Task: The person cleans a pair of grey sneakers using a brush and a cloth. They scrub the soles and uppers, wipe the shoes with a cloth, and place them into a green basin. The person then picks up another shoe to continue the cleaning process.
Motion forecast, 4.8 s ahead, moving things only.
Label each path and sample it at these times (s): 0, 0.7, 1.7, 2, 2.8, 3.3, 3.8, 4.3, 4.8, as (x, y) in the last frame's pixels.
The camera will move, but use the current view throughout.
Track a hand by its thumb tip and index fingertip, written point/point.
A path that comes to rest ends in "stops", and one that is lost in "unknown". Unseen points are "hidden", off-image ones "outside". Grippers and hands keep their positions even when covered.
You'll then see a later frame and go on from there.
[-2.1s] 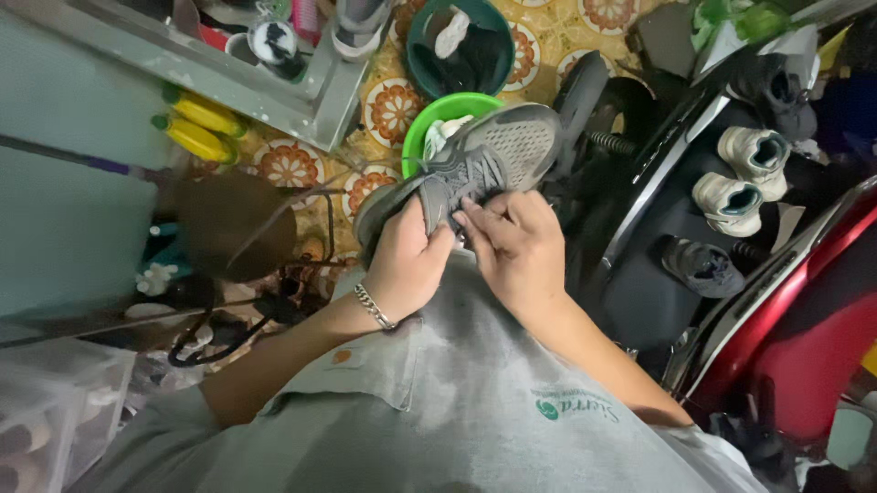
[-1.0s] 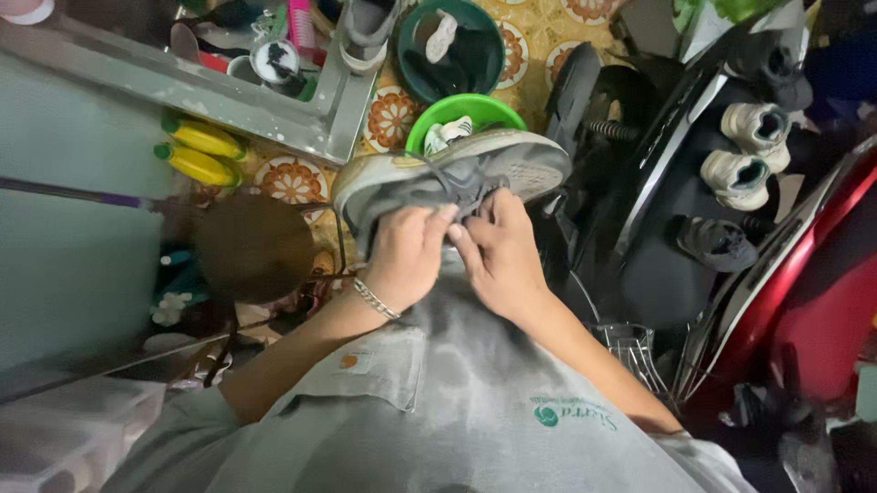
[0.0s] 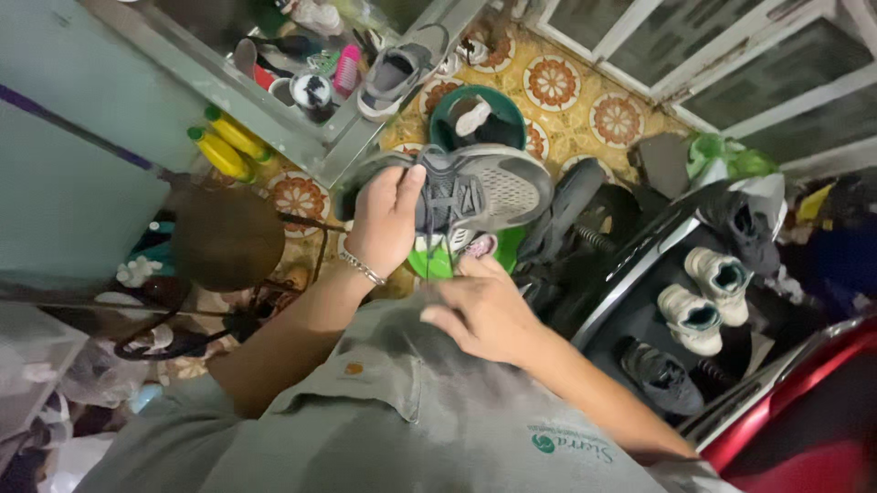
grey sneaker: (449, 189) (428, 171) (425, 181) (438, 228) (371, 291) (397, 256) (348, 228) (334, 293) (403, 300)
grey shoelace: (438, 233) (424, 234) (432, 252) (436, 250) (369, 295) (366, 270) (345, 240) (326, 299) (405, 307)
left hand: (414, 168)/(410, 200) (390, 153)/(392, 177) (397, 172)/(390, 192) (422, 217)/(407, 230) (381, 302)/(397, 261) (363, 260)/(375, 232) (324, 220)/(332, 214) (339, 271)/(348, 266) (407, 270)/(379, 269)
right hand: (423, 318)/(441, 308) (436, 318)/(444, 313) (459, 352)/(498, 361) (455, 278)/(462, 267) (383, 264)/(392, 270) (364, 291)/(370, 299) (350, 281)/(352, 262) (343, 274)/(353, 277) (412, 280)/(441, 295)

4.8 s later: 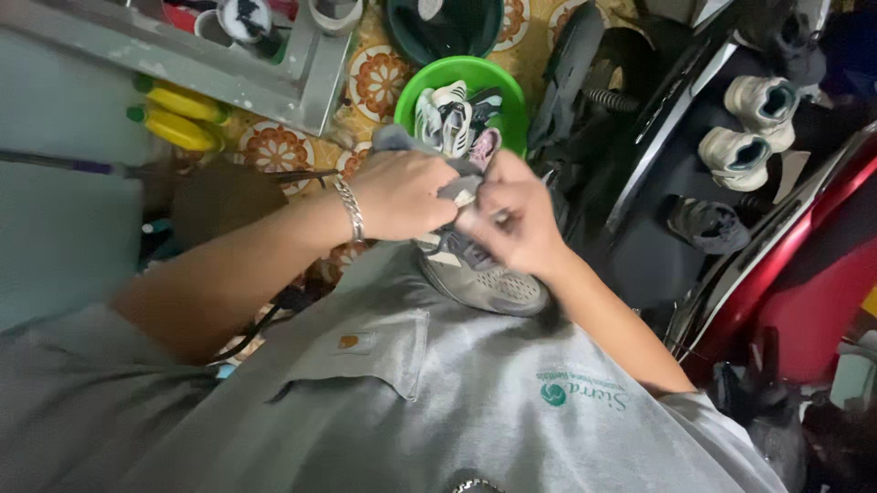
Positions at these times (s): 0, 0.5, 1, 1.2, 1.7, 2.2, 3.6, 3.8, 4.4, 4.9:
grey sneaker: (459, 240) (507, 201) (544, 206) (545, 203) (521, 205) (522, 215) (467, 165) (418, 168) (409, 160) (367, 129)
grey shoelace: (463, 246) (508, 214) (555, 204) (572, 197) (588, 153) (574, 164) (485, 190) (442, 177) (395, 195) (465, 163)
left hand: (454, 207)/(421, 214) (486, 183)/(457, 188) (519, 195)/(500, 194) (515, 185)/(488, 180) (489, 194)/(461, 186) (482, 212)/(454, 204) (449, 163)/(453, 180) (445, 175)/(431, 190) (391, 165)/(394, 160) (343, 155)/(356, 151)
right hand: (464, 217)/(496, 222) (517, 191)/(540, 198) (607, 168)/(567, 190) (666, 128)/(628, 130) (637, 126)/(627, 94) (665, 99)/(672, 119) (480, 242)/(524, 228) (446, 205)/(486, 228) (418, 237)/(401, 184) (553, 159)/(568, 121)

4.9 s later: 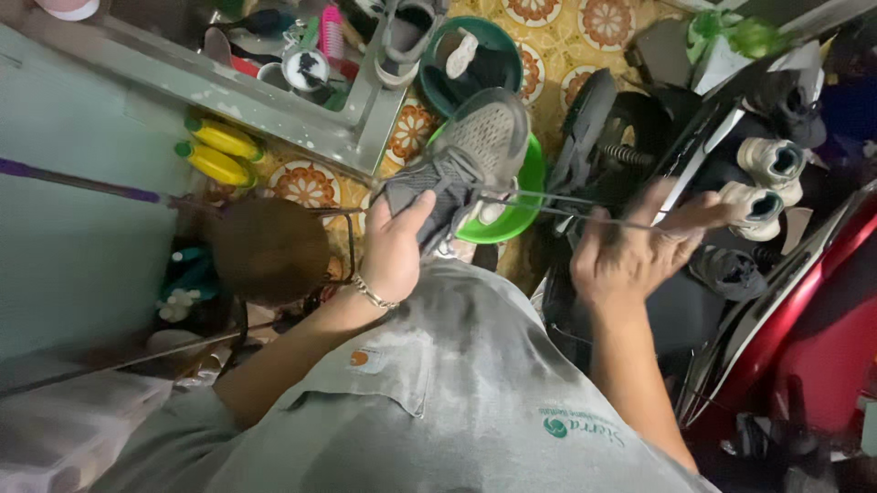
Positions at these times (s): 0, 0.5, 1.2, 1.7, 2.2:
grey sneaker: (449, 171) (429, 194) (464, 249) (543, 230) (586, 253)
grey shoelace: (534, 204) (550, 231) (475, 268) (565, 256) (665, 243)
left hand: (428, 193)/(435, 190) (424, 191)/(421, 191) (474, 250)/(475, 229) (545, 227)/(530, 224) (578, 233)/(563, 214)
right hand: (615, 203)/(637, 171) (580, 241)/(597, 248) (489, 259)/(500, 253) (578, 270)/(606, 267) (760, 223)/(725, 262)

